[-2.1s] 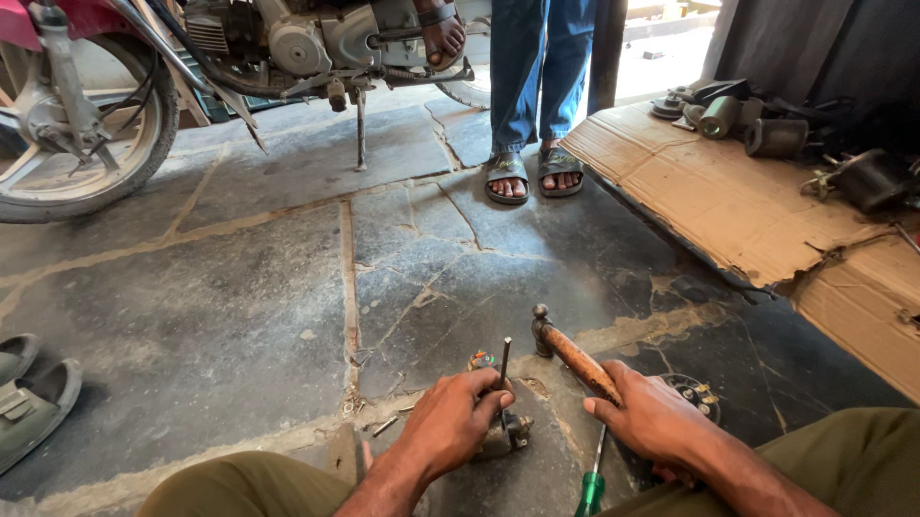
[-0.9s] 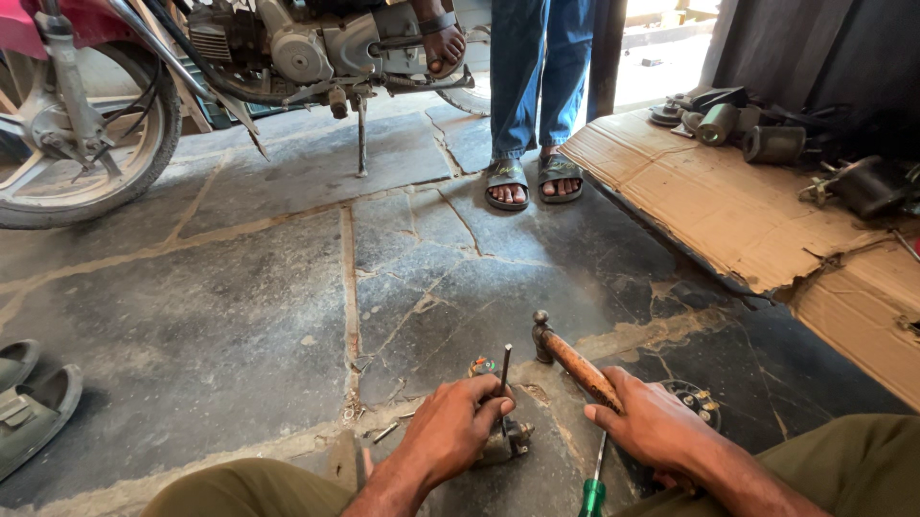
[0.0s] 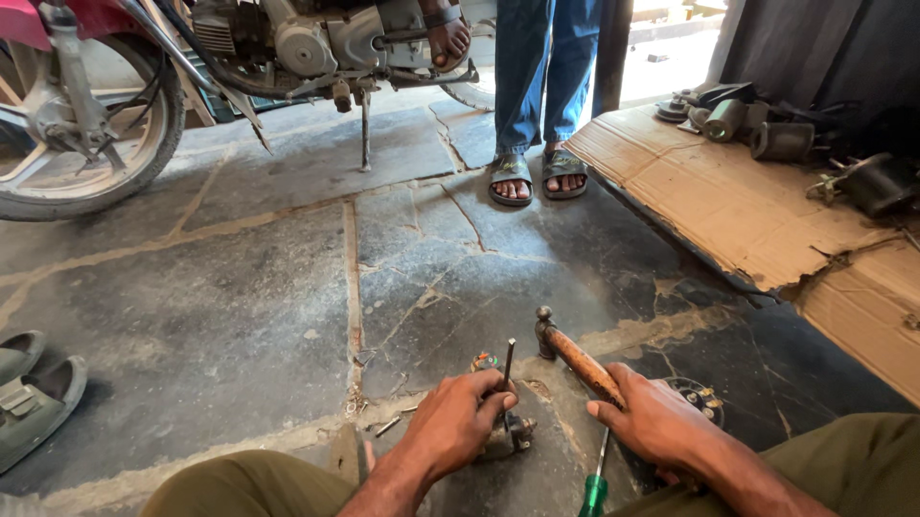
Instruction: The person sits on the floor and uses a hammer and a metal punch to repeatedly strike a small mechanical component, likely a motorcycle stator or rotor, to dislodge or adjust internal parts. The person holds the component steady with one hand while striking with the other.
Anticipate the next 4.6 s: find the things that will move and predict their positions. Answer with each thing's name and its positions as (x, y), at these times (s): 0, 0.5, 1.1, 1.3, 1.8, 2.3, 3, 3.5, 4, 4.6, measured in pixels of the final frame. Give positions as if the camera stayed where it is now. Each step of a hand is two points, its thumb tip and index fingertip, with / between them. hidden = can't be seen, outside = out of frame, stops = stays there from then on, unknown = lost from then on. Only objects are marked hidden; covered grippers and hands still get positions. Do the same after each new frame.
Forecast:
ball-peen hammer with wooden handle: (595, 375) (595, 376) (595, 375) (595, 374) (595, 376) (595, 376) (595, 379) (633, 337) (671, 345) (678, 356)
thin metal punch: (507, 379) (507, 380) (509, 379) (508, 378) (506, 379) (505, 377) (505, 375) (502, 364) (506, 370) (506, 398)
left hand: (511, 395)/(505, 399) (513, 395)/(508, 402) (511, 395)/(504, 402) (511, 395)/(506, 400) (518, 383)/(499, 403) (509, 391)/(502, 397) (517, 434)/(504, 405) (497, 452)/(496, 403) (496, 449)/(497, 407) (522, 428)/(498, 422)
right hand: (588, 404)/(605, 379) (586, 404)/(605, 382) (593, 404)/(609, 381) (589, 403)/(605, 379) (587, 404)/(605, 379) (587, 406)/(607, 374) (592, 409)/(611, 382) (653, 315)/(605, 333) (682, 314)/(647, 335) (680, 319)/(653, 344)

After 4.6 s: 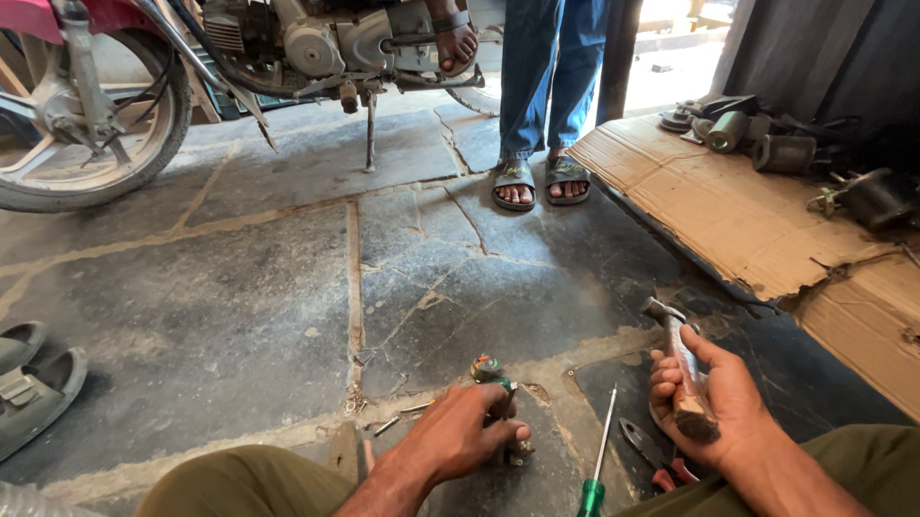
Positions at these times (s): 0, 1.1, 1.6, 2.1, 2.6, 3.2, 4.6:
ball-peen hammer with wooden handle: (683, 365) (600, 327) (649, 330) (610, 426) (614, 423) (619, 419) (545, 410)
small cylindrical metal component with terminals: (510, 448) (503, 456) (498, 460) (495, 465) (499, 460) (499, 455) (492, 442)
left hand: (525, 432)/(501, 426) (515, 428)/(508, 427) (512, 432)/(505, 433) (521, 421)/(507, 426) (518, 417)/(508, 425) (519, 414)/(510, 418) (498, 483)/(480, 422)
right hand: (685, 328)/(657, 352) (624, 388)/(626, 337) (695, 439)/(696, 350) (647, 494)/(642, 397) (671, 480)/(667, 395) (662, 500)/(660, 409) (544, 443)/(550, 382)

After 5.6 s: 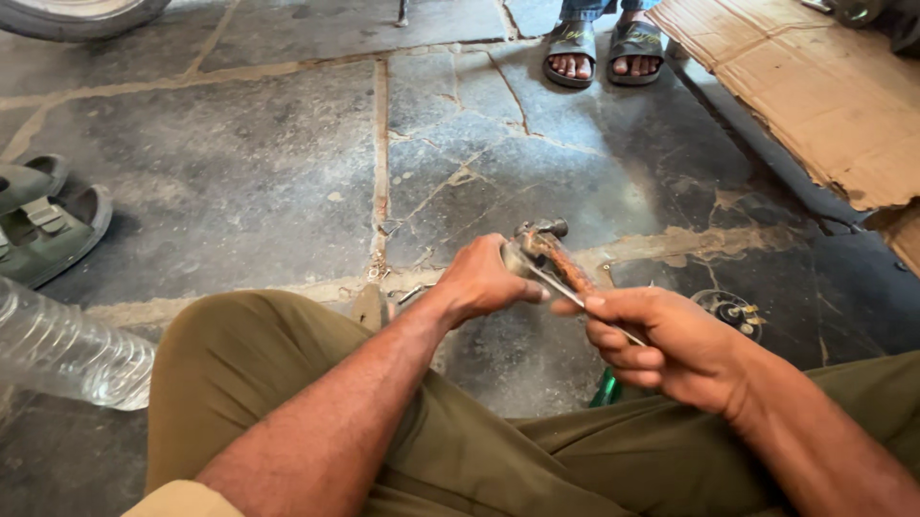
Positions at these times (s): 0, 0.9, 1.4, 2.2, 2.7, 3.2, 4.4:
thin metal punch: (578, 297) (567, 310) (555, 293) (558, 317) (548, 328) (579, 361) (574, 358)
small cylindrical metal component with terminals: (517, 260) (533, 246) (528, 264) (533, 283) (524, 297) stops
left hand: (541, 295)/(517, 269) (528, 268)/(515, 228) (549, 299)/(557, 269) (522, 299)/(507, 273) (522, 323)/(506, 290) (518, 326)/(504, 303) (516, 326)/(500, 301)
right hand: (592, 301)/(556, 311) (568, 300)/(554, 314) (570, 304)/(589, 319) (564, 326)/(590, 366) (565, 330)/(571, 305) (836, 211)/(769, 166) (806, 226)/(732, 252)

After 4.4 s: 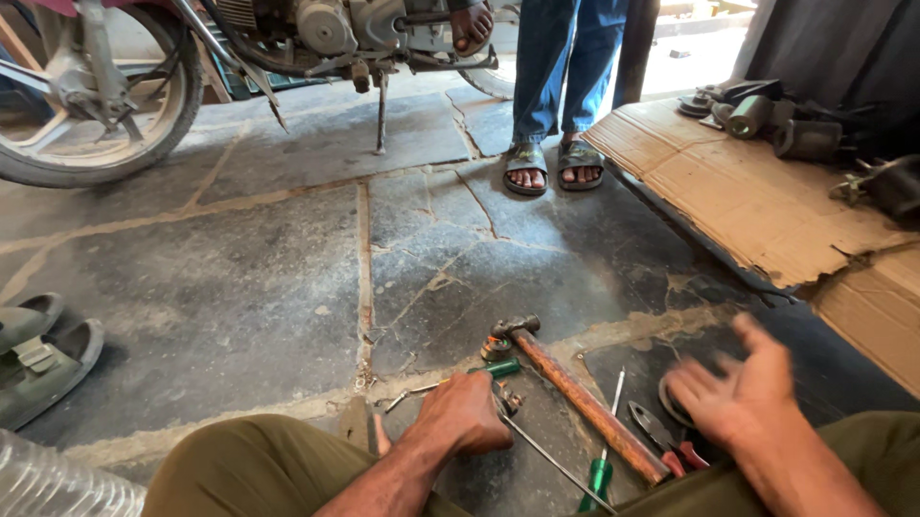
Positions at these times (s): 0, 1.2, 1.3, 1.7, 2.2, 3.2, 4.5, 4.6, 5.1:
ball-peen hammer with wooden handle: (576, 398) (576, 398) (576, 398) (576, 398) (576, 398) (576, 398) (576, 398) (576, 398) (565, 366)
thin metal punch: (556, 462) (546, 414) (549, 395) (583, 372) (598, 389) (555, 383) (531, 368) (530, 360) (526, 361)
small cylindrical metal component with terminals: (499, 404) (502, 405) (502, 416) (508, 396) (508, 418) (513, 431) stops
left hand: (496, 433)/(478, 407) (542, 429)/(527, 416) (534, 416)/(531, 405) (526, 435)/(510, 402) (516, 464)/(511, 402) (502, 458)/(519, 405) (529, 395)/(520, 386) (531, 393)/(520, 383) (526, 387)/(531, 383)
right hand: (741, 313)/(688, 338) (558, 438)/(550, 440) (555, 412)/(557, 434) (599, 393)/(588, 378) (591, 394)/(589, 381) (561, 369)/(560, 348) (546, 388)/(542, 338) (561, 406)/(566, 340) (563, 376)/(582, 350)

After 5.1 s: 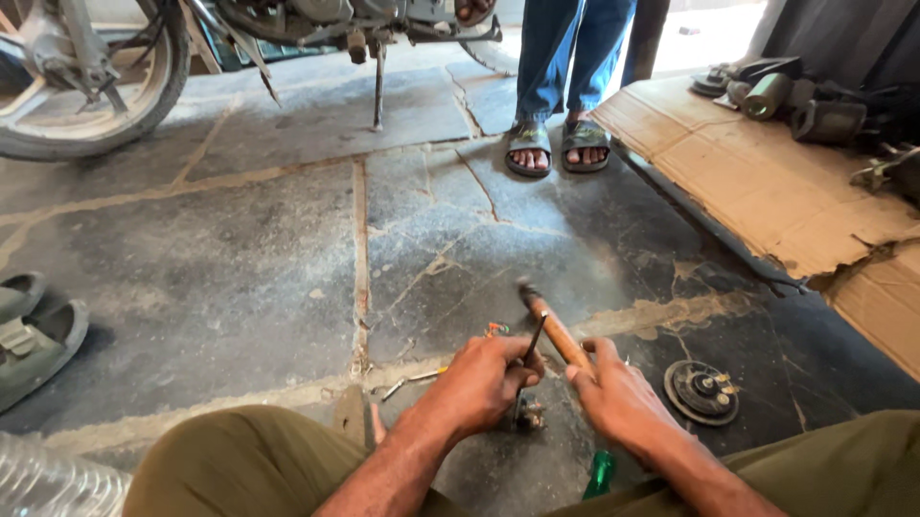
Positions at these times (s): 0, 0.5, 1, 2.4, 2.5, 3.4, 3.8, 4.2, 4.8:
ball-peen hammer with wooden handle: (572, 353) (615, 304) (611, 359) (587, 350) (576, 353) (563, 401) stops
thin metal punch: (530, 348) (528, 348) (524, 347) (530, 347) (526, 350) (547, 381) (598, 332) (557, 356) (540, 355)
small cylindrical metal component with terminals: (519, 415) (517, 415) (506, 417) (503, 418) (498, 420) (506, 423) (509, 413) (511, 403) (521, 411)
left hand: (530, 374)/(535, 370) (530, 375)/(531, 373) (522, 375)/(525, 369) (523, 379)/(517, 369) (523, 377)/(518, 365) (483, 435)/(514, 396) (493, 439)/(512, 389) (503, 431)/(509, 385) (538, 390)/(541, 366)
right hand: (568, 362)/(587, 337) (616, 343)/(620, 314) (635, 420)/(636, 326) (584, 358)/(601, 318) (575, 361)/(589, 325) (565, 338)/(549, 371) (627, 304)/(602, 322) (562, 341)/(554, 350) (538, 351)/(540, 351)

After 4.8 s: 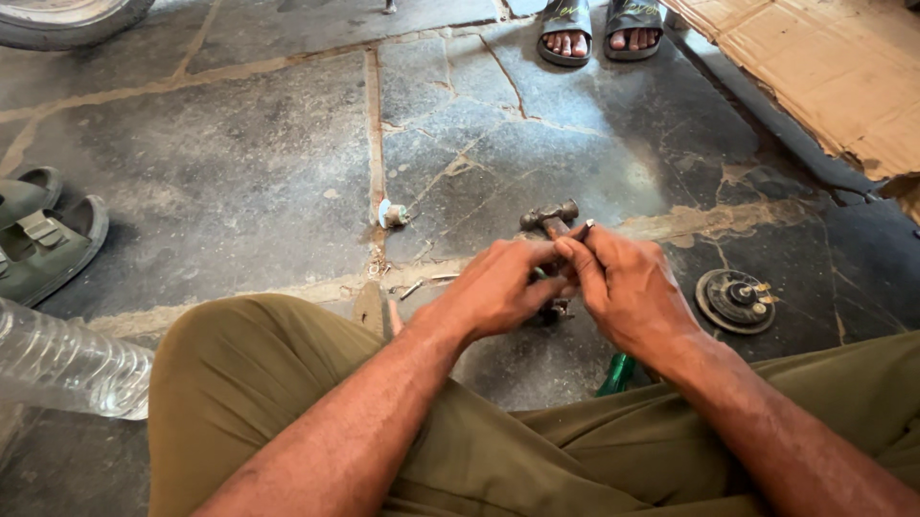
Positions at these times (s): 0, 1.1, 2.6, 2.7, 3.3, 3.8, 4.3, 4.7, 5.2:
ball-peen hammer with wooden handle: (563, 237) (716, 245) (727, 243) (686, 275) (631, 249) (617, 290) stops
thin metal punch: (569, 251) (557, 244) (563, 251) (560, 251) (561, 248) (572, 270) (642, 274) (642, 231) (600, 242)
small cylindrical metal component with terminals: (545, 307) (534, 303) (531, 304) (524, 307) (522, 298) (528, 306) (577, 318) (549, 286) (546, 293)
left hand: (564, 287)/(568, 264) (553, 274)/(563, 266) (545, 276)/(551, 266) (541, 274)/(550, 266) (514, 325)/(527, 274) (522, 342)/(528, 298) (558, 351)/(599, 296) (556, 320)/(543, 265) (549, 322)/(544, 274)
right hand: (568, 246)/(569, 247) (740, 318)/(721, 320) (736, 320)/(727, 324) (711, 338)/(701, 352) (615, 254)/(638, 247) (576, 249)/(554, 269) (671, 218)/(647, 251) (672, 189)/(636, 221) (613, 222)/(595, 239)

